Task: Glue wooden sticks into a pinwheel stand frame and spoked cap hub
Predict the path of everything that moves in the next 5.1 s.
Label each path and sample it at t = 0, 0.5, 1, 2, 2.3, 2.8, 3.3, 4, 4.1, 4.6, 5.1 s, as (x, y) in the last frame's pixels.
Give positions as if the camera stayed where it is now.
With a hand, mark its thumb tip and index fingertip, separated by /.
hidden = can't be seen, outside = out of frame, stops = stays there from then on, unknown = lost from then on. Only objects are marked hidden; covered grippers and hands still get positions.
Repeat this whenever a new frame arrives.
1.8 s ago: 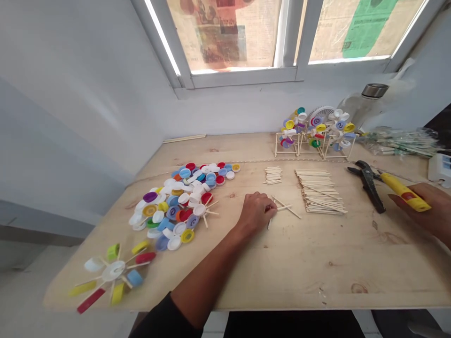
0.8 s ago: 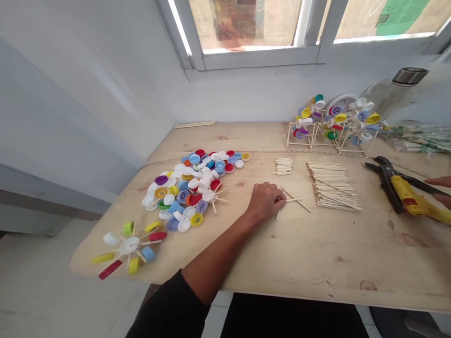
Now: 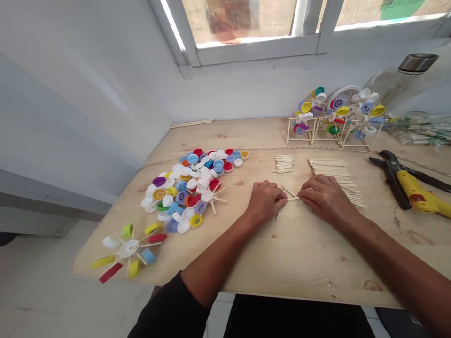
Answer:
left hand: (283, 200)/(286, 204) (283, 196)/(285, 199) (279, 202)/(280, 204) (281, 214)/(276, 214) (282, 217)/(276, 214) (281, 216)/(277, 214) (298, 217)/(297, 214) (298, 214)/(297, 216) (298, 213)/(297, 216) (298, 213)/(296, 217) (280, 198)/(284, 200)
right hand: (301, 195)/(300, 198) (308, 198)/(307, 200) (310, 207)/(308, 209) (309, 207)/(307, 209) (308, 206)/(306, 209) (317, 201)/(315, 204) (315, 204)/(312, 209) stops

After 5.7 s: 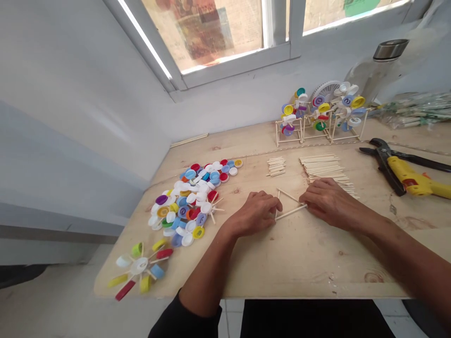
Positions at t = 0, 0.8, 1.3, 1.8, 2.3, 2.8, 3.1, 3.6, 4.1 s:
left hand: (271, 221)/(280, 217) (265, 211)/(273, 212) (265, 212)/(273, 214) (267, 211)/(272, 215) (267, 211)/(273, 215) (267, 211)/(272, 215) (282, 208)/(282, 208) (291, 208)/(292, 209) (291, 205)/(291, 211)

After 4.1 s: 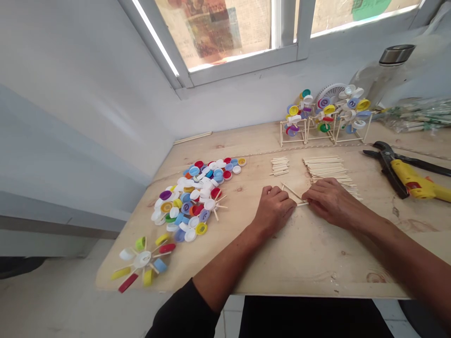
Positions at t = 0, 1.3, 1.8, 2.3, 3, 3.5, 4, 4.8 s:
left hand: (295, 204)/(293, 210) (293, 206)/(293, 208) (271, 190)/(276, 190) (268, 189)/(273, 189) (273, 192)/(276, 193) (272, 192)/(276, 194) (276, 194)/(276, 198) (277, 200)/(276, 204)
right hand: (310, 201)/(305, 203) (319, 182)/(315, 179) (332, 172)/(324, 172) (319, 201)/(310, 206) (307, 235)/(305, 237) (303, 237)/(305, 240) (310, 193)/(313, 202) (317, 189)/(308, 188)

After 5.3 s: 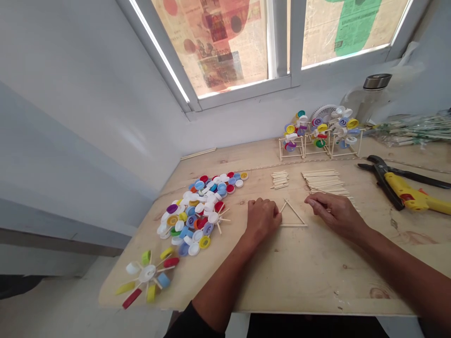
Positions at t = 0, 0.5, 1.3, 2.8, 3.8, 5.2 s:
wooden stick triangle frame: (290, 217) (291, 215) (292, 208) (295, 219) (271, 203) (265, 217)
left hand: (276, 215)/(277, 219) (278, 208)/(278, 211) (281, 203)/(280, 202) (287, 210)/(292, 210) (269, 199)/(273, 197) (260, 208)/(265, 210)
right hand: (311, 203)/(307, 207) (309, 203)/(306, 207) (312, 201)/(306, 201) (304, 217)/(303, 220) unknown

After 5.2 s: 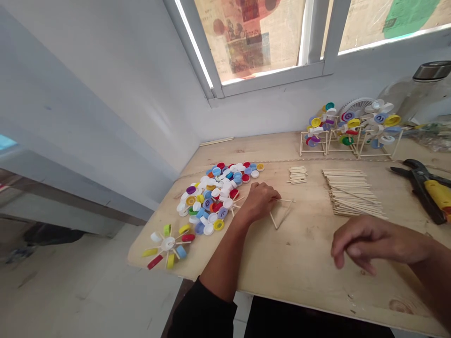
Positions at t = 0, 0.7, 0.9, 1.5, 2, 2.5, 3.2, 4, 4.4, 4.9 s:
wooden stick triangle frame: (279, 210) (279, 210) (279, 210) (279, 211) (279, 211) (279, 211) (277, 211) (272, 205) (274, 190) (259, 196)
thin wooden stick: hidden hidden hidden hidden hidden hidden hidden (364, 173) (377, 183) (384, 180)
left hand: (274, 201)/(280, 203) (277, 192)/(283, 192) (278, 192)/(284, 192) (282, 195)/(289, 196) (283, 196)/(291, 198) (284, 196)/(291, 198) (280, 194)/(286, 195) (271, 196)/(275, 200) (276, 188)/(281, 187) (311, 197)/(312, 200)
right hand: (353, 250)/(338, 256) (341, 269)/(320, 269) (348, 276)/(319, 268) (356, 202)/(338, 191) (351, 192)/(346, 192) (349, 193)/(348, 197) (354, 190)/(352, 192) (368, 177)/(365, 180) (378, 171)/(376, 176) (387, 171)/(379, 175)

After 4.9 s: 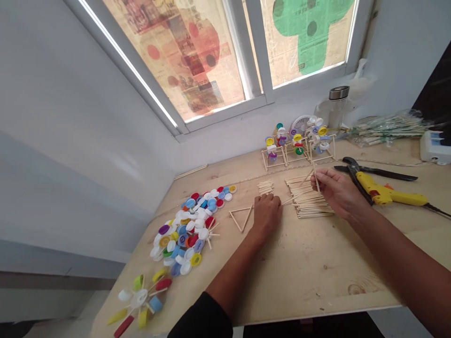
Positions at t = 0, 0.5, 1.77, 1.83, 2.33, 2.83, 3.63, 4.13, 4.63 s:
thin wooden stick: (316, 181) (316, 181) (275, 207) (275, 206) (312, 225) (312, 225) hidden hidden hidden
thin wooden stick: (308, 177) (308, 176) (265, 201) (263, 200) (244, 191) (249, 193) (263, 199) (275, 210) (280, 212)
thin wooden stick: (288, 202) hidden (267, 216) (265, 216) (250, 208) (251, 207) (259, 213) (266, 222) (271, 226)
left hand: (279, 207)/(280, 209) (293, 197)/(294, 196) (267, 205)/(266, 207) (262, 203)/(261, 204) (243, 196)/(242, 197) (244, 196)/(242, 197) (253, 200)/(252, 201) (268, 206)/(267, 208) (274, 208)/(273, 210)
right hand: (315, 174)/(315, 178) (315, 174)/(314, 178) (283, 213)/(284, 220) (283, 216)/(285, 223) (311, 174)/(307, 176) (357, 159)/(327, 169) (305, 219)/(305, 225) (300, 216)/(298, 219) (286, 224)/(285, 219)

